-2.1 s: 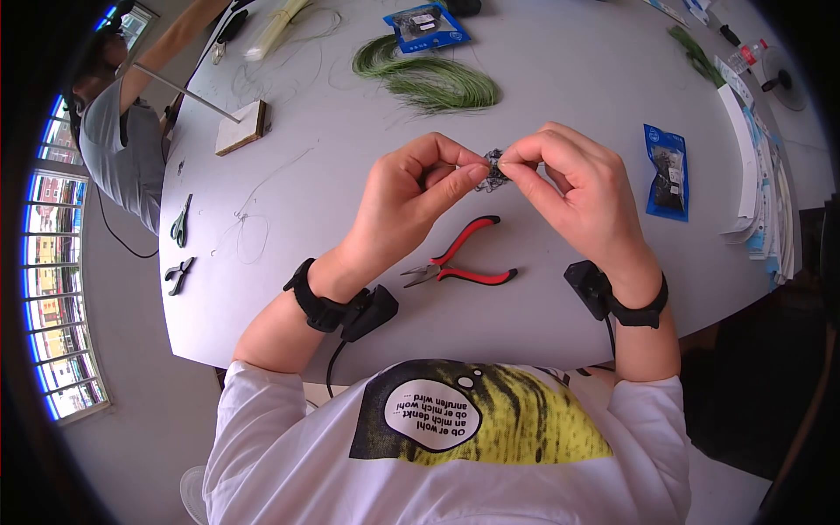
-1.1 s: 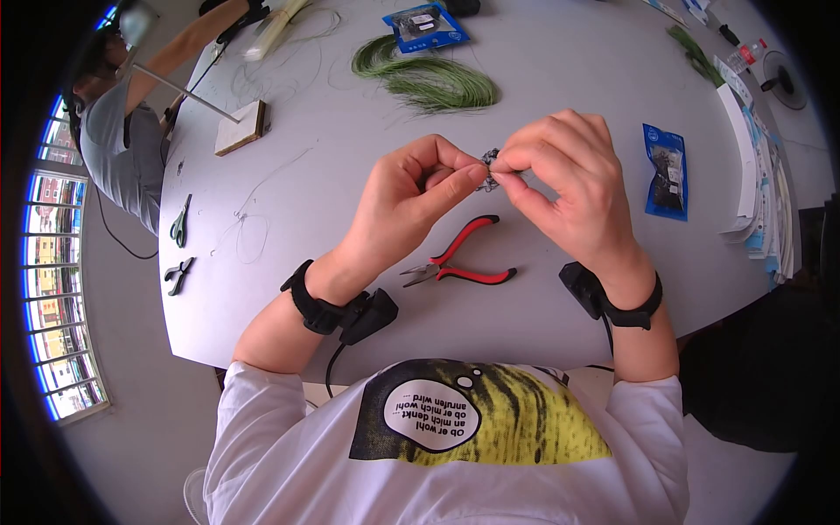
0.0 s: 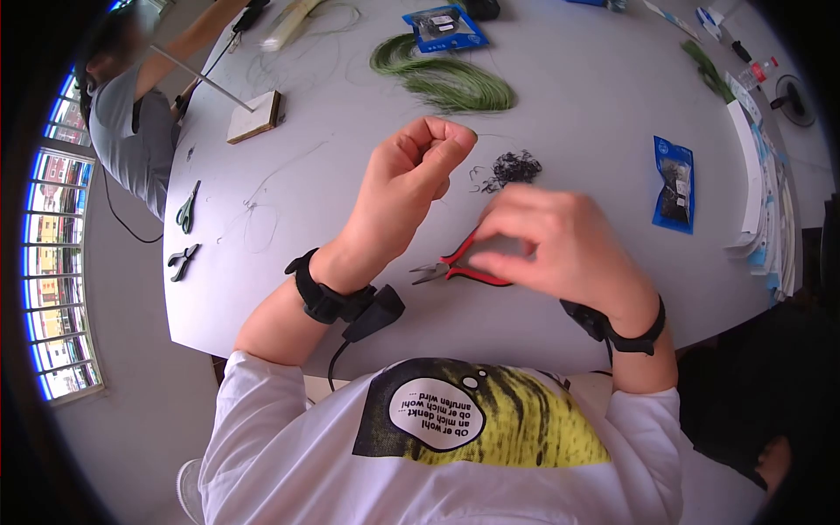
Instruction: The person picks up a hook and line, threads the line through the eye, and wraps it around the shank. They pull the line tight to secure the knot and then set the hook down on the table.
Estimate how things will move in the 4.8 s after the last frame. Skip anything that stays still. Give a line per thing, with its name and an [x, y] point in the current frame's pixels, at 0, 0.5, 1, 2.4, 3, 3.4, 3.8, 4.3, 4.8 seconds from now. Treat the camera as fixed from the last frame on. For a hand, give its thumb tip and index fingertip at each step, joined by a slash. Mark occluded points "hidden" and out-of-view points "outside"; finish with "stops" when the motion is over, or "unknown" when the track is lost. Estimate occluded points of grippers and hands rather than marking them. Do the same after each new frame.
small fishing hook: [476, 135] [499, 162] [503, 166] [511, 176] [505, 176] [508, 177] [489, 152] [483, 147] [499, 167]
thin green fishing line strand: [505, 136] [507, 158] [516, 167] [518, 177] [514, 174] [512, 178] [512, 151] [509, 146] [513, 164]
left hand: [462, 135]/[467, 146] [492, 165]/[488, 169] [494, 172]/[491, 172] [499, 180]/[495, 176] [498, 179]/[492, 184] [500, 182]/[493, 187] [480, 152]/[477, 164] [474, 146]/[471, 159] [492, 171]/[485, 173]
right hand: [490, 261]/[503, 241] [524, 184]/[535, 163] [536, 173]/[534, 161] [537, 177]/[543, 176] [517, 192]/[530, 174] [524, 183]/[537, 181] [491, 241]/[502, 226] [480, 277]/[480, 255] [532, 183]/[546, 168]

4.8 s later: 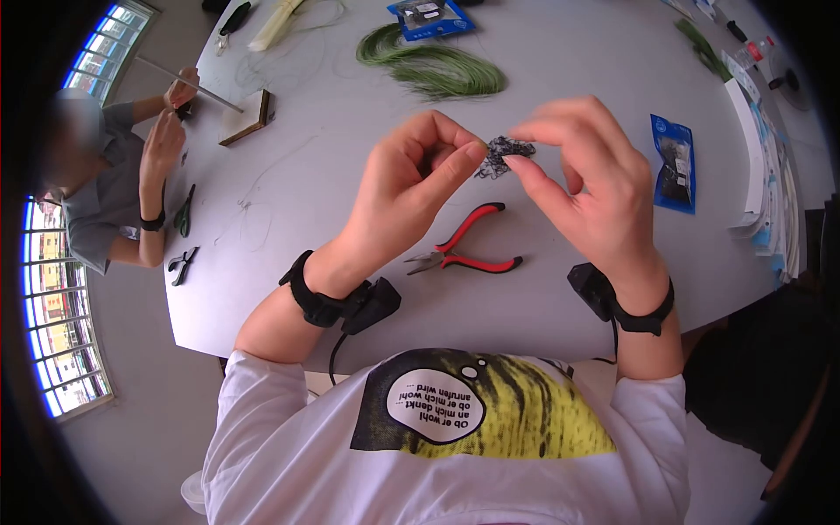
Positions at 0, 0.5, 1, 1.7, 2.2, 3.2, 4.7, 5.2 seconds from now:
small fishing hook: [487, 147] [497, 159] [498, 158] [486, 149] [475, 138] [496, 163] [478, 139] [468, 130]
thin green fishing line strand: [501, 143] [501, 159] [502, 158] [499, 149] [483, 151] [497, 157] [482, 152] [497, 126]
left hand: [480, 151]/[473, 155] [486, 166]/[479, 167] [487, 164]/[481, 162] [475, 153]/[472, 155] [462, 139]/[461, 145] [484, 169]/[482, 167] [467, 145]/[457, 146] [461, 132]/[451, 137]
right hand: [522, 161]/[535, 144] [521, 163]/[526, 160] [519, 161]/[524, 157] [514, 155]/[515, 153] [490, 167]/[496, 164] [505, 163]/[510, 162] [494, 169]/[505, 168] [505, 145]/[522, 110]

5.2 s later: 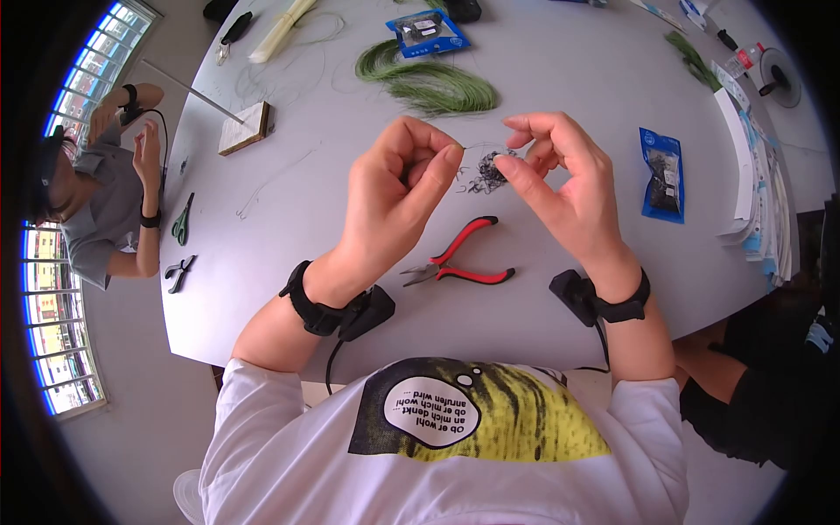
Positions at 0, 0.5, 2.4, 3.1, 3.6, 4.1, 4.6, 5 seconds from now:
small fishing hook: [463, 148] [463, 150] [466, 151] [467, 151] [473, 157] stops
thin green fishing line strand: [491, 144] [494, 145] [500, 147] [499, 141] [496, 150] [491, 160] [496, 162] [505, 153]
left hand: [457, 150]/[447, 155] [455, 153]/[445, 157] [457, 153]/[447, 157] [456, 156]/[449, 158] [462, 161]/[457, 162] [466, 167]/[460, 169] stops
right hand: [498, 163]/[514, 129] [562, 136]/[535, 97] [579, 131]/[588, 157] [588, 126]/[596, 152] [533, 151]/[520, 124] [504, 166]/[507, 160] [509, 171]/[515, 171] [526, 153]/[529, 156]

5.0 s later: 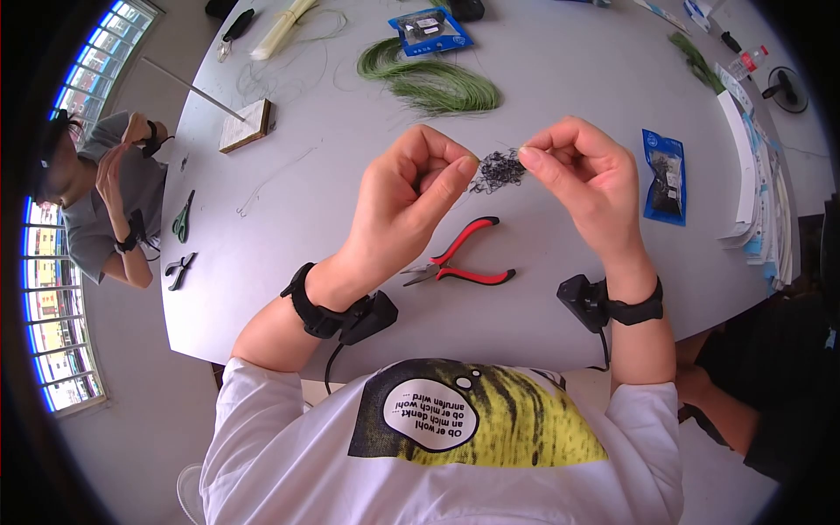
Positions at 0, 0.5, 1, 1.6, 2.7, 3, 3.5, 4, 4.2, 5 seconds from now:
small fishing hook: [479, 160] [493, 176] [494, 176] [496, 176] [496, 180] [497, 181] [489, 176] [491, 176] [497, 182] [498, 179]
thin green fishing line strand: [507, 154] [503, 164] [501, 170] [501, 172] stops
left hand: [470, 166]/[463, 166] [482, 182]/[475, 181] [482, 182]/[477, 180] [484, 181]/[477, 177] [482, 184]/[477, 181] [484, 185]/[479, 182] [480, 184]/[472, 185] [479, 181]/[473, 182] [485, 187]/[479, 184] [486, 184]/[479, 180]
right hand: [527, 153]/[531, 156] [514, 163]/[514, 162] [514, 172]/[516, 170] [513, 176]/[518, 173] [514, 179]/[518, 176] [515, 180]/[519, 177] [514, 182]/[516, 176] [517, 176]/[522, 177] [517, 172]/[520, 171] [517, 179]/[521, 180]

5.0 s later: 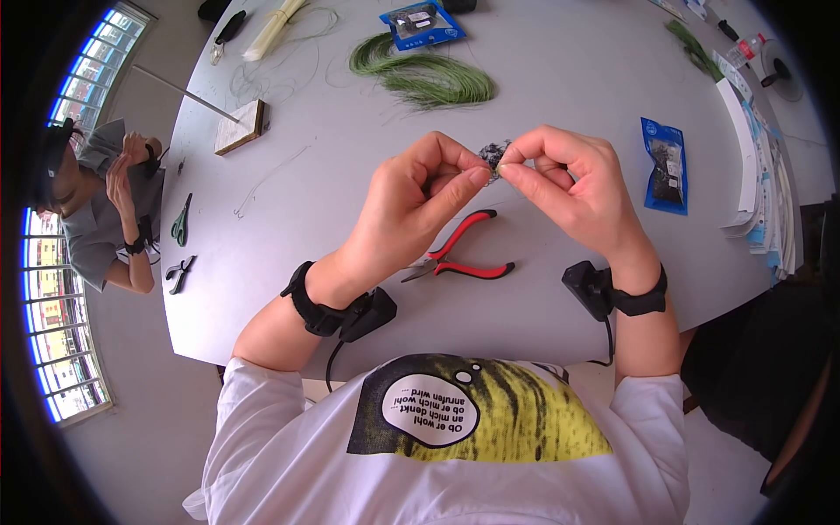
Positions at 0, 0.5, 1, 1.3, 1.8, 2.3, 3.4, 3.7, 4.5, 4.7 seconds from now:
small fishing hook: [492, 171] [481, 166] [485, 170] [466, 146] [448, 129] [457, 140] [467, 152] [463, 148] [430, 109] [431, 86]
thin green fishing line strand: [497, 168] [490, 162] [489, 170] [490, 144] [482, 131] [498, 134] [473, 165] [469, 164] [469, 129] [474, 134]
left hand: [480, 176]/[473, 172] [472, 169]/[464, 172] [475, 173]/[467, 175] [454, 148]/[455, 156] [435, 132]/[439, 142] [445, 140]/[443, 148] [453, 152]/[452, 159] [451, 150]/[450, 154] [412, 110]/[421, 120] [413, 91]/[422, 98]
right hand: [512, 170]/[517, 171] [512, 166]/[519, 146] [505, 174]/[512, 170] [502, 169]/[515, 169] [471, 245]/[468, 226] [501, 190]/[527, 188] [483, 174]/[492, 177] [483, 176]/[492, 180] [506, 163]/[508, 170] [516, 169]/[517, 173]

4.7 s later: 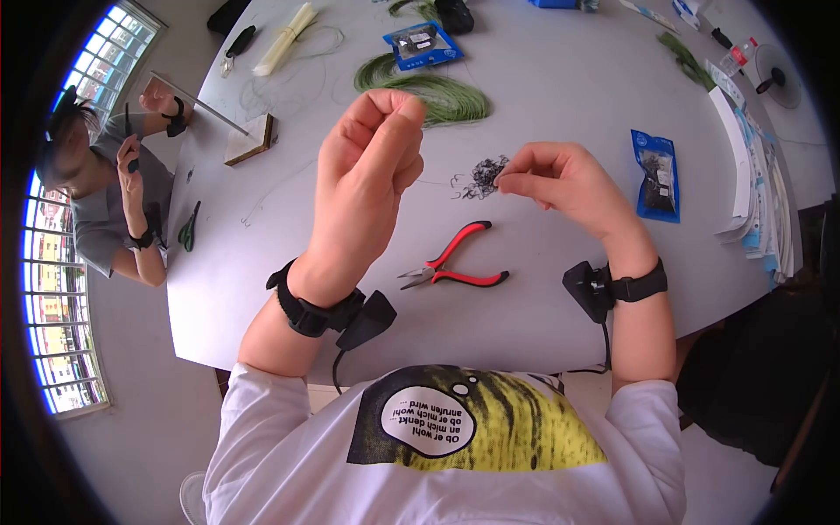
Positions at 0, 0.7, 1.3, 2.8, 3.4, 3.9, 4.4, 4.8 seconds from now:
small fishing hook: [424, 104] [473, 137] [472, 139] [503, 178] [480, 149] stops
thin green fishing line strand: [465, 147] [482, 141] [481, 153] [501, 164] [486, 160] [484, 159] [489, 149] [494, 147]
left hand: [408, 109]/[416, 115] [460, 141]/[460, 148] [464, 143]/[455, 146] [492, 184]/[486, 181] [471, 155]/[464, 153] [473, 156]/[465, 153] [466, 152]/[455, 152] [466, 151]/[454, 152]
right hand: [505, 180]/[507, 184] [488, 157]/[486, 155] [488, 167]/[499, 168] [505, 166]/[504, 168] [496, 177]/[504, 179] [493, 178]/[498, 178] [493, 183]/[493, 176] [499, 183]/[495, 171]

